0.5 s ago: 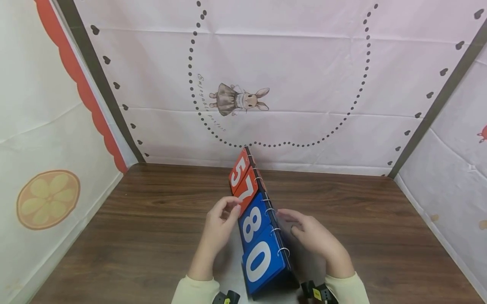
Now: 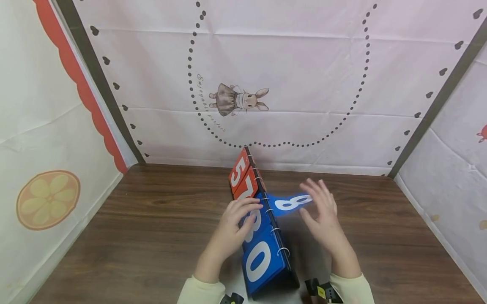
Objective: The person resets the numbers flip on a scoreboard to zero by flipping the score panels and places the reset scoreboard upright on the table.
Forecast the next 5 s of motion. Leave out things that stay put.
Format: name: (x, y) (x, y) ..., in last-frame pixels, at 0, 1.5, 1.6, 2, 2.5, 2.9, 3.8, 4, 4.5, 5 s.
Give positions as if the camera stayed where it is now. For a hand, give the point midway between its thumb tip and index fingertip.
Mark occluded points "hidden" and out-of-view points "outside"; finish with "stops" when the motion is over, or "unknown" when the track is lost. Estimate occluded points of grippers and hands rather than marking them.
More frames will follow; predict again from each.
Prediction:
blue number card 8/7: (290, 203) (270, 182) (268, 182) (238, 198) (235, 215) (239, 218) (251, 222) (251, 222) (253, 220) (256, 220)
right hand: (291, 197) (272, 204) (271, 205) (260, 214) (259, 216) (260, 214) (274, 204) (274, 204) (273, 205) (274, 210)

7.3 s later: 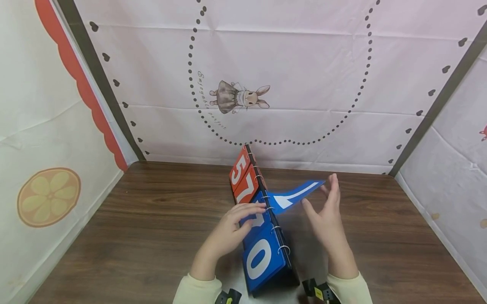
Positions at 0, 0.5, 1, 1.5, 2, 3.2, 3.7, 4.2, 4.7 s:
blue number card 7/6: (295, 195) (299, 193) (286, 181) (256, 181) (236, 198) (246, 220) (250, 220) stops
left hand: (252, 214) (252, 214) (255, 214) (249, 211) (203, 189) (227, 217) (233, 218) stops
right hand: (306, 186) (283, 203) (279, 199) (267, 208) (258, 218) (275, 204) (276, 204) (274, 207) (273, 216)

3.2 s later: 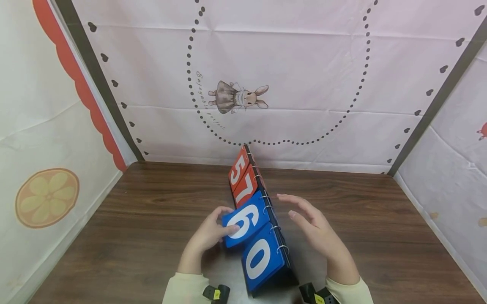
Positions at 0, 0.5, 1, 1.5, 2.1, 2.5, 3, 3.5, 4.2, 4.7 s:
blue number card 6/5: hidden hidden hidden hidden hidden (280, 223) (285, 202) (296, 189) (282, 180) (281, 179)
left hand: (226, 217) (233, 218) (234, 219) (233, 217) (223, 204) (222, 203) (223, 203) (231, 203) (254, 213) (255, 214)
right hand: (274, 204) (275, 204) (274, 207) (272, 215) (268, 220) (271, 220) (283, 204) (308, 185) (282, 194) (275, 199)

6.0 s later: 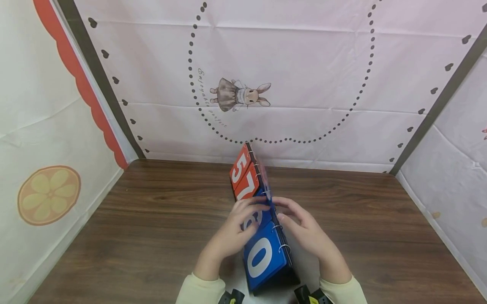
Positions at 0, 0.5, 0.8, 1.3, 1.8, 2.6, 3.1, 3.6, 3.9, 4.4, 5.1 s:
blue number card 6/5: (266, 181) (235, 207) (237, 213) (247, 217) (252, 219) stops
blue number card 5/4: hidden hidden hidden hidden hidden hidden hidden (288, 219) (296, 194) (298, 192) (290, 181)
left hand: (254, 214) (200, 198) (211, 206) (226, 214) (233, 217) (219, 197) (216, 198) (215, 198) (216, 198) (242, 207) (253, 211)
right hand: (265, 206) (260, 213) (259, 214) (260, 212) (272, 201) (271, 215) (271, 229) (287, 217) (307, 190) (290, 202) (283, 196)

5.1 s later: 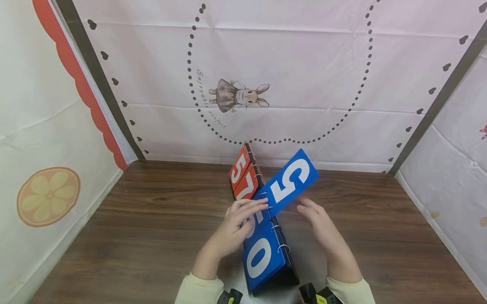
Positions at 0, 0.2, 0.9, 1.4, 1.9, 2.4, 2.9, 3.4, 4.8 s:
blue number card 5/4: (289, 182) (278, 178) (234, 199) (233, 210) (237, 215) (243, 218) (240, 221) (246, 222) (247, 218)
left hand: (252, 211) (252, 211) (234, 208) (196, 201) (213, 208) (220, 215) (220, 217) (227, 217) (226, 213)
right hand: (282, 196) (278, 198) (263, 211) (260, 214) (262, 210) (263, 210) (258, 212) (262, 213) (268, 215)

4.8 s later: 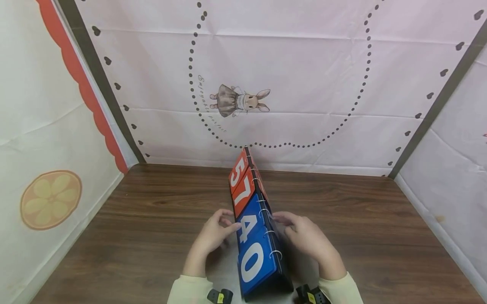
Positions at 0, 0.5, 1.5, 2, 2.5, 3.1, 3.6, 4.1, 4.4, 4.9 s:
blue number card 4/3: hidden (288, 203) (267, 184) (232, 204) (231, 219) (243, 224) (248, 226) stops
left hand: (227, 218) (247, 214) (251, 218) (234, 213) (198, 212) (220, 224) (226, 224) (228, 226) (223, 213) (222, 208)
right hand: (269, 220) (291, 198) (266, 210) (256, 219) (255, 223) (268, 213) (268, 217) (265, 223) stops

